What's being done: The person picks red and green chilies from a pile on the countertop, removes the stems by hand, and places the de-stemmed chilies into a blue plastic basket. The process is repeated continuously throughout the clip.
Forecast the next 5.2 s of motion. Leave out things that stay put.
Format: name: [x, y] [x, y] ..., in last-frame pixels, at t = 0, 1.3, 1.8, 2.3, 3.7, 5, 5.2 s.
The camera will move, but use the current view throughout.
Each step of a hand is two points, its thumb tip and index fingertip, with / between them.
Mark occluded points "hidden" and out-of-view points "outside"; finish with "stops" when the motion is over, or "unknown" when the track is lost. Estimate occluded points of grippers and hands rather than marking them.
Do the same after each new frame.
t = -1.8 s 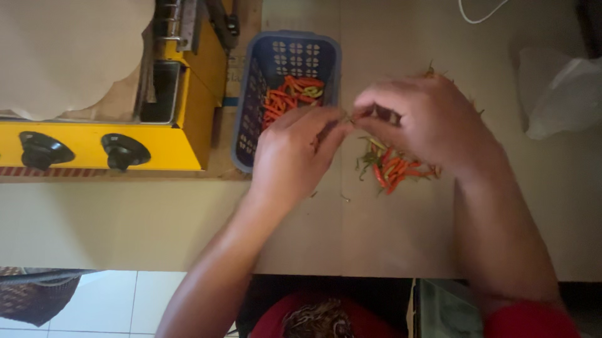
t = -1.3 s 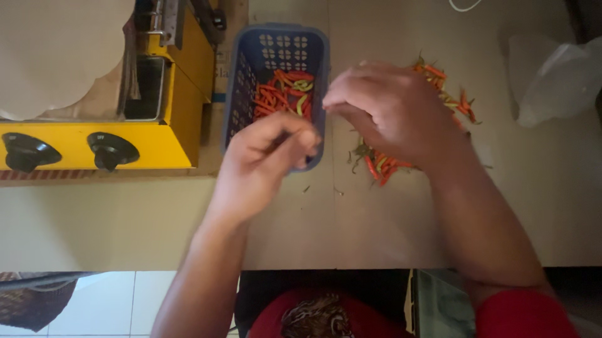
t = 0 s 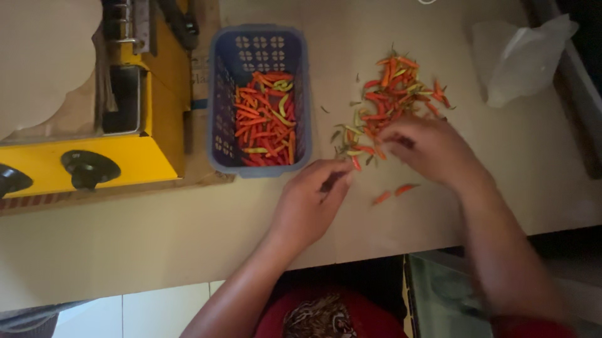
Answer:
orange-red chili: [381, 198] [381, 198] [381, 198] [358, 199] hidden hidden hidden
red chili: [405, 189] hidden hidden hidden [349, 199] hidden hidden
pale green chili: [354, 153] [354, 153] [354, 153] [354, 153] [354, 153] [348, 160] [338, 195]
left hand: [348, 179]/[347, 166] [301, 174]/[307, 182] [328, 196]/[321, 191] [348, 203]/[345, 194] [339, 210]/[338, 200] [326, 202]/[321, 188] [325, 200]/[325, 190]
right hand: [387, 148]/[385, 138] [310, 182]/[306, 179] [382, 188]/[375, 187] [369, 207]/[368, 196] [358, 204]/[359, 195] [354, 167]/[352, 156] [348, 201]/[346, 188]

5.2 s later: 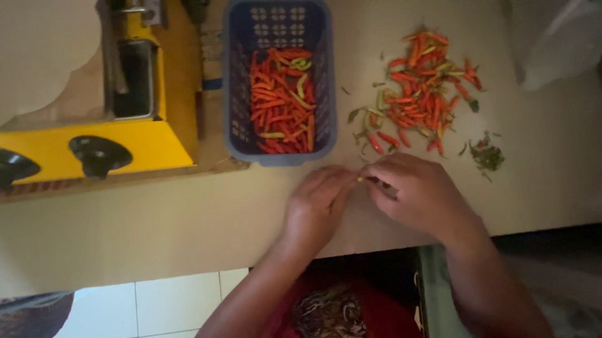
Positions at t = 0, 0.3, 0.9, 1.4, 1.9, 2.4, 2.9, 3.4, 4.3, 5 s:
bright red chili: [374, 143] [374, 143] [372, 142] [369, 173] [381, 149] hidden hidden hidden hidden hidden
yellow-green chili: hidden hidden hidden hidden hidden hidden [359, 179] [387, 132] hidden hidden
plump red chili: [388, 139] [388, 139] [388, 139] [388, 139] [388, 139] [388, 139] [388, 139] [378, 151] [364, 170] [387, 140]
left hand: [350, 183]/[350, 173] [344, 184]/[346, 181] [342, 182]/[339, 174] [350, 186]/[350, 168] [339, 178]/[339, 172] [341, 182]/[340, 168] [347, 185]/[347, 179] [351, 189]/[344, 178] [351, 183]/[348, 171] [344, 185]/[340, 183]
right hand: [372, 185]/[370, 172] [368, 184]/[364, 172] [377, 145]/[377, 135] [375, 177]/[379, 168] [391, 156]/[392, 146] [380, 165]/[368, 156] [371, 191]/[366, 178] [386, 145]/[390, 122] [363, 179]/[363, 166] [385, 141]/[382, 137]

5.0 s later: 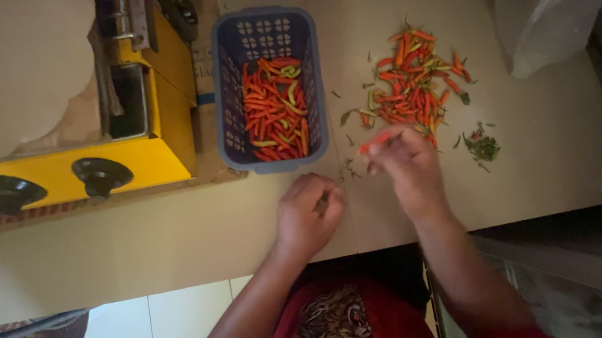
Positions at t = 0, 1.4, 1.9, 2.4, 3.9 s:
left hand: [337, 191]/[332, 189] [347, 188]/[347, 183] [348, 184]/[342, 171] [347, 186]/[344, 179] [348, 235]/[360, 222]
right hand: [373, 143]/[370, 140] [368, 183]/[367, 177] [385, 125]/[386, 111] [365, 138]/[367, 122] [371, 222]/[373, 206]

